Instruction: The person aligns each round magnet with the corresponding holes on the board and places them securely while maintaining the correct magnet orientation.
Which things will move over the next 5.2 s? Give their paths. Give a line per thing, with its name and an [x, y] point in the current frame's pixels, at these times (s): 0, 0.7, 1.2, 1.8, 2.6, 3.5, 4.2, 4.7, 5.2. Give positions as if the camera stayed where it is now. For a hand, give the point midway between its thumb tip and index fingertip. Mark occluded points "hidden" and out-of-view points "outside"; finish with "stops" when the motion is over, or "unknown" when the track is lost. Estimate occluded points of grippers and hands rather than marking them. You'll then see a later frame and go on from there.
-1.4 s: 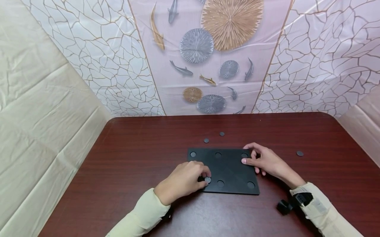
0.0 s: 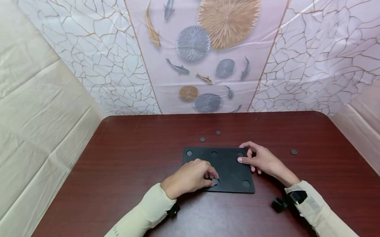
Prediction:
left hand: [220, 182] [221, 181] [222, 178] [200, 147] [191, 147] [189, 157] stops
right hand: [241, 153] [241, 152] [241, 152] [241, 152] [242, 152] [242, 151] [249, 151] [283, 148] [296, 151]

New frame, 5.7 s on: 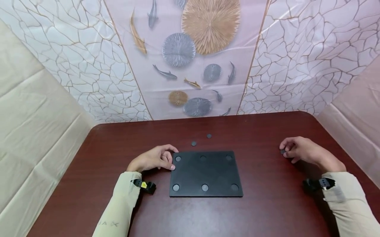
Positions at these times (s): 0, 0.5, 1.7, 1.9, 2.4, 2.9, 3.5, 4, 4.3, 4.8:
round dark gray magnet: [283, 151] [282, 150] [270, 141] [268, 139] [261, 139] [248, 146] [239, 151] [234, 154] [232, 155] [230, 156]
right hand: [285, 152] [283, 152] [272, 142] [270, 140] [263, 141] [250, 147] [243, 152] [237, 154] [234, 155] [232, 155]

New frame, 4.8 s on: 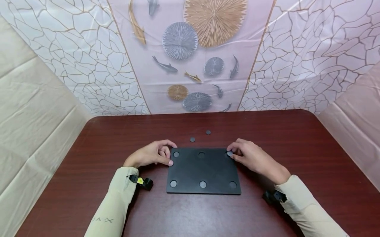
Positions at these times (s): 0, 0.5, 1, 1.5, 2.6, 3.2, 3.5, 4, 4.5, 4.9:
right hand: [232, 153] [232, 154] [232, 154] [232, 153] [232, 152] [232, 147] [228, 140] [219, 134] [214, 131] [213, 132]

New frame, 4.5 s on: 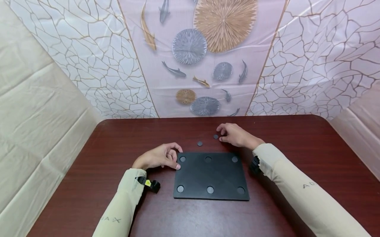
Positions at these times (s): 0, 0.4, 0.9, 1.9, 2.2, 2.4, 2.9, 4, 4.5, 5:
round dark gray magnet: [216, 137] [216, 137] [216, 137] [220, 139] [219, 140] [221, 140] [225, 144] [231, 153] stops
right hand: [222, 135] [220, 136] [219, 137] [221, 139] [222, 140] [223, 140] [227, 144] [233, 155] stops

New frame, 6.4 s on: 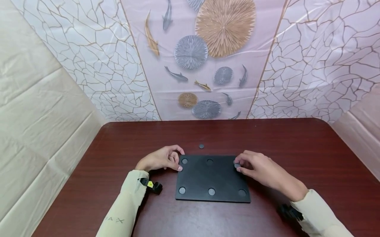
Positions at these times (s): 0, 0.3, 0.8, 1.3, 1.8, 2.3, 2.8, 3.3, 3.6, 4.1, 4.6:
round dark gray magnet: [237, 165] [238, 169] [239, 175] [241, 183] [244, 184] [243, 190] stops
right hand: [239, 167] [239, 169] [241, 175] [243, 183] [243, 184] [244, 189] stops

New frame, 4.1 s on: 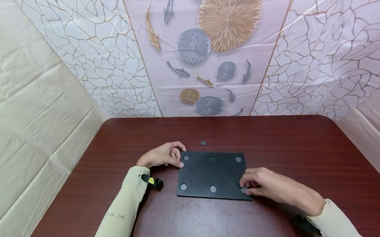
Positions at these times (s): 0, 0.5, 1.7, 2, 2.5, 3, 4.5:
left hand: [188, 158] [188, 158] [188, 158] [188, 158] [188, 158] [189, 153] [207, 143]
right hand: [245, 189] [244, 188] [240, 160] stops

